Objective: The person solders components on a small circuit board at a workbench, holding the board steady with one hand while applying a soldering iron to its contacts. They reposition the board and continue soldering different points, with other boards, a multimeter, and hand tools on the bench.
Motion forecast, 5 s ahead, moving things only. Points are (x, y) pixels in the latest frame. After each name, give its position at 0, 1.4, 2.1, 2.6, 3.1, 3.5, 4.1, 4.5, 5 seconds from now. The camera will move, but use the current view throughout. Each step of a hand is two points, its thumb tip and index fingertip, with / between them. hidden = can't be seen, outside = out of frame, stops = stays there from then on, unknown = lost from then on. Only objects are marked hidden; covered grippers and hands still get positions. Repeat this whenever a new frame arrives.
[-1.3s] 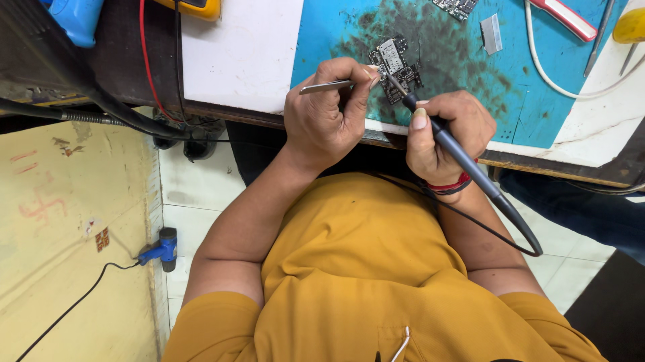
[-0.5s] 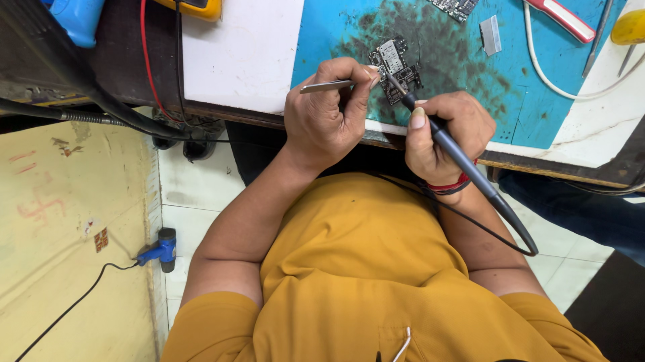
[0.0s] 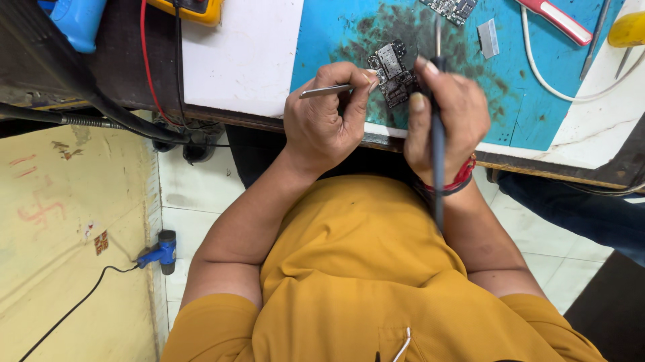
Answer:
blue-grey soldering iron: (437, 131) (458, 152) (448, 142) (417, 107) (436, 118) (477, 141) stops
small black circuit board: (393, 71) (395, 84) (395, 84) (390, 76) (383, 89) stops
right hand: (416, 93)/(430, 65) (416, 114)/(428, 111) (421, 104)/(434, 87) (374, 105)/(419, 58) (411, 106)/(453, 66) (435, 107)/(436, 105) (432, 103)/(438, 107) stops

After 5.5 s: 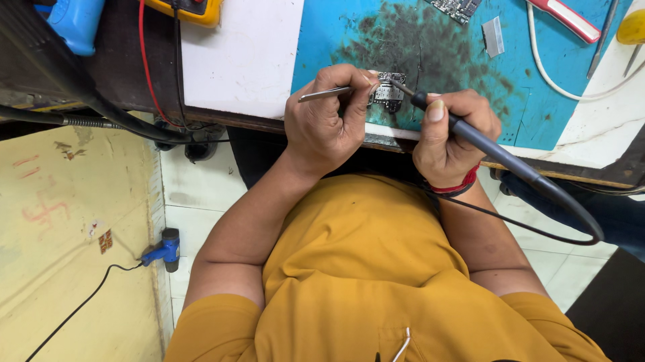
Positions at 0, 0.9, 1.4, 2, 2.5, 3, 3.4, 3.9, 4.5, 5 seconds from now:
metal tweezers: (335, 92) (334, 92) (335, 91) (335, 92) (335, 93) (336, 92) (336, 93) (335, 91) (338, 74) (335, 76)

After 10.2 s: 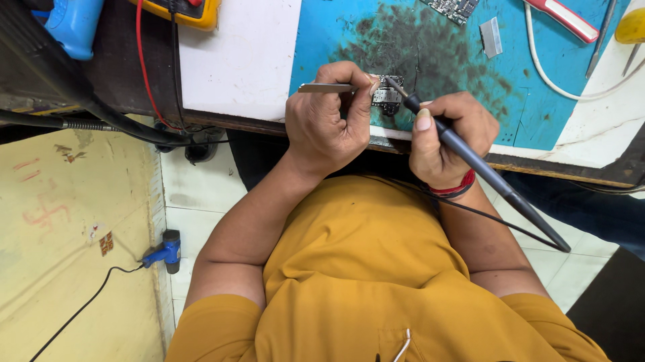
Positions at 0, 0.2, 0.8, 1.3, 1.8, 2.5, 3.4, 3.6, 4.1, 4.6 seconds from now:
blue-grey soldering iron: (464, 150) (465, 150) (427, 127) (413, 128) (445, 141) (447, 155) (446, 138) (467, 150) (462, 151) (453, 150)
metal tweezers: (337, 88) (337, 88) (333, 82) (326, 75) (323, 77) (325, 84) (319, 79) (324, 79) stops
small black circuit board: (385, 93) (385, 93) (384, 92) (370, 77) stops
left hand: (374, 80)/(361, 80) (374, 80)/(361, 78) (369, 74)/(355, 75) (365, 70)/(352, 68) (364, 72)/(350, 70) (366, 76)/(353, 75) (361, 73)/(345, 71) (363, 74)/(348, 72) stops
right hand: (422, 110)/(431, 111) (425, 109)/(433, 110) (410, 87)/(412, 67) (398, 96)/(399, 82) (413, 102)/(425, 92) (415, 116)/(425, 117) (414, 106)/(436, 96) (427, 106)/(430, 109) (420, 105)/(427, 110) (411, 108)/(421, 110)

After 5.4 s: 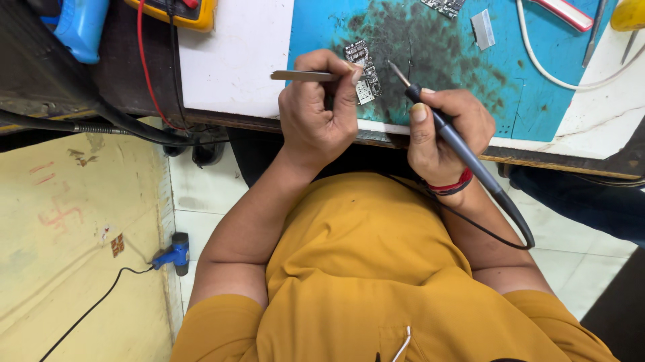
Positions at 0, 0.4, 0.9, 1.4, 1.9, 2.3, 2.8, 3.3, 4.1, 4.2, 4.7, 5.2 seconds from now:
blue-grey soldering iron: (456, 142) (467, 128) (435, 128) (383, 89) (432, 115) (455, 144) (449, 145) (449, 147) (447, 148) stops
metal tweezers: (315, 76) (304, 64) (274, 67) (278, 95) (306, 61) (318, 70) stops
small black circuit board: (364, 71) (359, 71) (358, 67) (365, 58) (373, 61) stops
left hand: (357, 71)/(344, 70) (341, 61)/(324, 51) (308, 62)/(291, 52) (311, 86)/(299, 72) (345, 58)/(332, 47) (353, 68)/(341, 66) stops
right hand: (417, 103)/(428, 96) (419, 86)/(431, 81) (409, 84)/(411, 65) (339, 83)/(380, 21) (409, 73)/(437, 43) (412, 107)/(418, 104) (406, 108)/(413, 107) (407, 109)/(414, 108) (405, 111)/(412, 110) (407, 111)/(413, 111) (405, 113)/(410, 111) (407, 116)/(416, 114)

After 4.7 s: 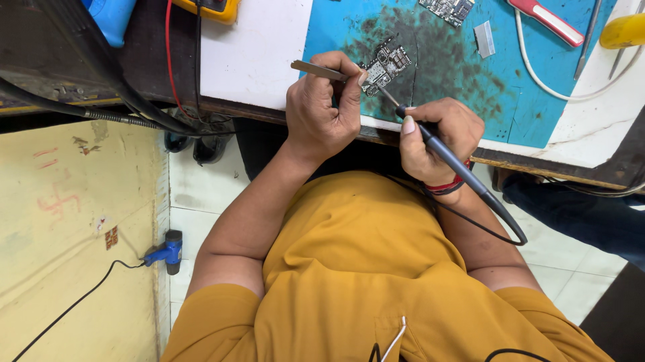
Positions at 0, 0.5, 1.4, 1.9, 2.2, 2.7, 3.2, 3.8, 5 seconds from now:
blue-grey soldering iron: (445, 154) (448, 155) (444, 159) (442, 161) (434, 140) (450, 156) (447, 154) stops
right hand: (408, 115)/(413, 114) (410, 119)/(418, 117) (405, 121)/(415, 119) (406, 122)/(415, 119) (412, 102)/(430, 95) (413, 113)/(421, 115) stops

